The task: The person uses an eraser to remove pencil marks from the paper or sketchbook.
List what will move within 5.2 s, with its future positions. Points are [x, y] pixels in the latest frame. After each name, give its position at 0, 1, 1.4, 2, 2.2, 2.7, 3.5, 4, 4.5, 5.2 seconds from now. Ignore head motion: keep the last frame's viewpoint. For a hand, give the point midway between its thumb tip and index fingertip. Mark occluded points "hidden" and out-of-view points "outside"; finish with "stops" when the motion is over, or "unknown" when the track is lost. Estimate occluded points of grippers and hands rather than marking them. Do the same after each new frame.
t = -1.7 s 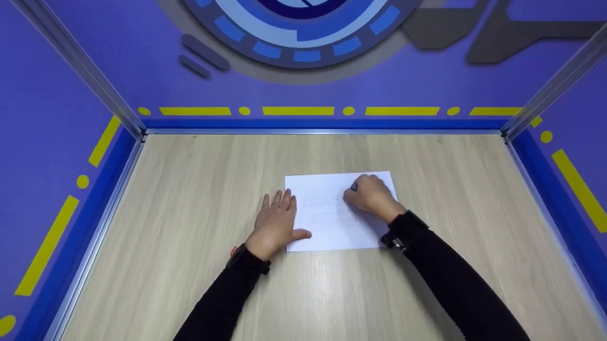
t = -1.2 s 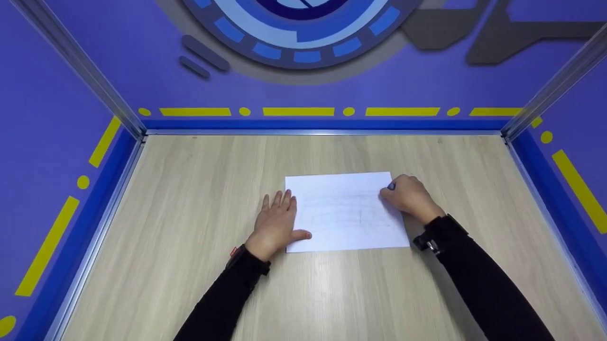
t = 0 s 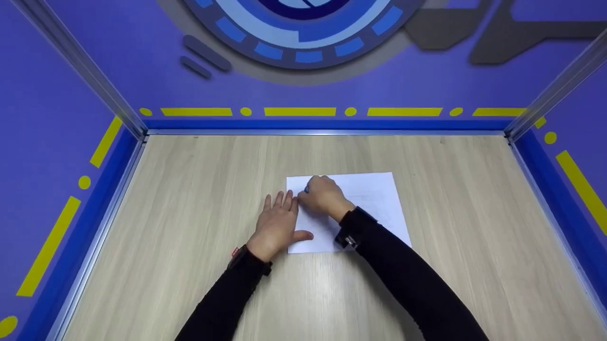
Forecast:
small blue eraser: [307, 189] [390, 186] [393, 187] [329, 188] [306, 188] [330, 184] [383, 182] [375, 183] [311, 186] [342, 183]
right hand: [310, 202] [392, 198] [396, 199] [331, 201] [312, 201] [335, 197] [384, 196] [376, 195] [317, 199] [344, 196]

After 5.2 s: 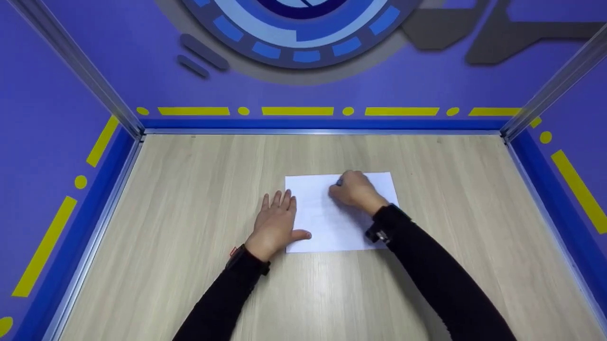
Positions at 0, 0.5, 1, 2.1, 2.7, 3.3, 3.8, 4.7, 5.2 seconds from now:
small blue eraser: [340, 182] [388, 181] [387, 180] [347, 187] [394, 186] [391, 188] [334, 188] [338, 185] [391, 186]
right hand: [342, 196] [388, 195] [385, 194] [349, 201] [394, 201] [391, 200] [336, 199] [342, 199] [391, 199]

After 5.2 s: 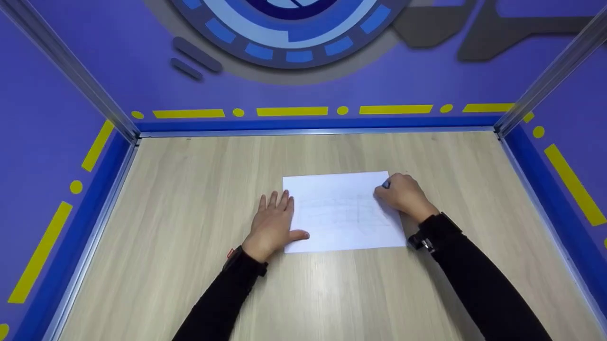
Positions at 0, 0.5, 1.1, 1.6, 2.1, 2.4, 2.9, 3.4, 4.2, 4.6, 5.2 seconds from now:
small blue eraser: [386, 184] [371, 186] [300, 195] [312, 193] [370, 189] [389, 189] [380, 191] [312, 193] [341, 191] [379, 191] [386, 188]
right hand: [387, 197] [372, 199] [302, 206] [316, 207] [373, 203] [390, 203] [381, 202] [316, 207] [347, 202] [383, 203] [388, 201]

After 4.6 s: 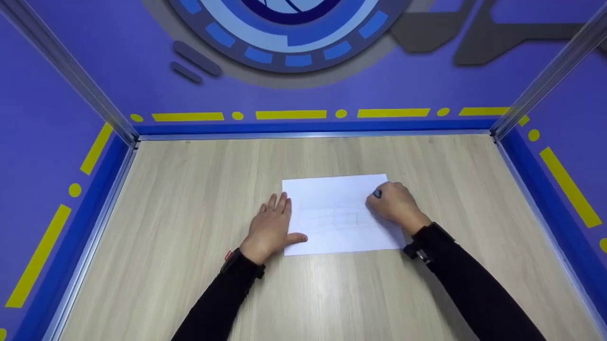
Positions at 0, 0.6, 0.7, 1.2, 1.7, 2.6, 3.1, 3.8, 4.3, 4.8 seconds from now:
small blue eraser: [377, 193] [385, 191] [379, 190] [314, 195] [316, 195] [388, 193] [388, 192] [303, 198] [319, 194] [375, 192]
right hand: [382, 205] [387, 203] [381, 202] [317, 206] [320, 204] [392, 203] [391, 203] [306, 207] [323, 206] [378, 203]

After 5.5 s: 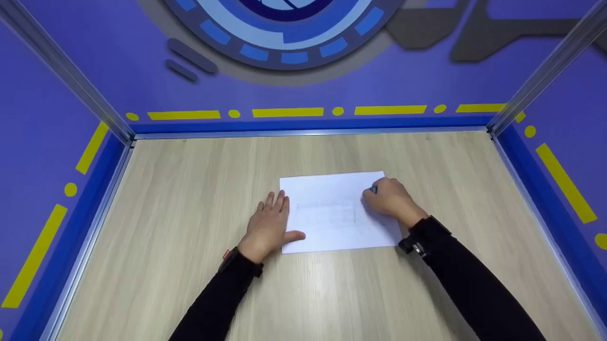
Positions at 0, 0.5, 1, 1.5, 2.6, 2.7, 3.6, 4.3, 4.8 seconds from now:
small blue eraser: [374, 189] [310, 197] [305, 199] [357, 193] [352, 194] [336, 195] [341, 194] [388, 192] [368, 194]
right hand: [376, 199] [313, 208] [310, 210] [361, 205] [354, 204] [338, 206] [345, 206] [388, 204] [370, 204]

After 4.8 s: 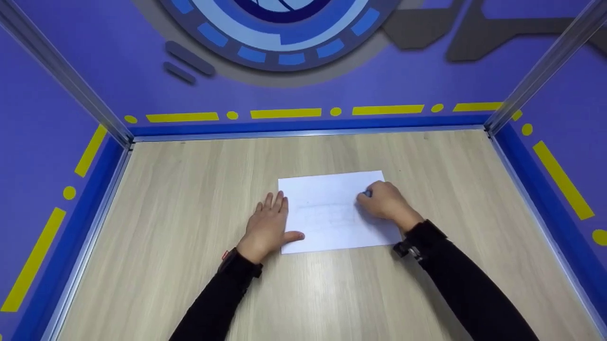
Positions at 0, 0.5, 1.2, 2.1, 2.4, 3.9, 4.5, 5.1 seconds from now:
small blue eraser: [367, 193] [301, 200] [350, 197] [382, 194] [354, 192] [384, 193] [356, 188] [326, 184]
right hand: [368, 203] [304, 210] [354, 208] [383, 205] [357, 202] [385, 205] [358, 199] [332, 196]

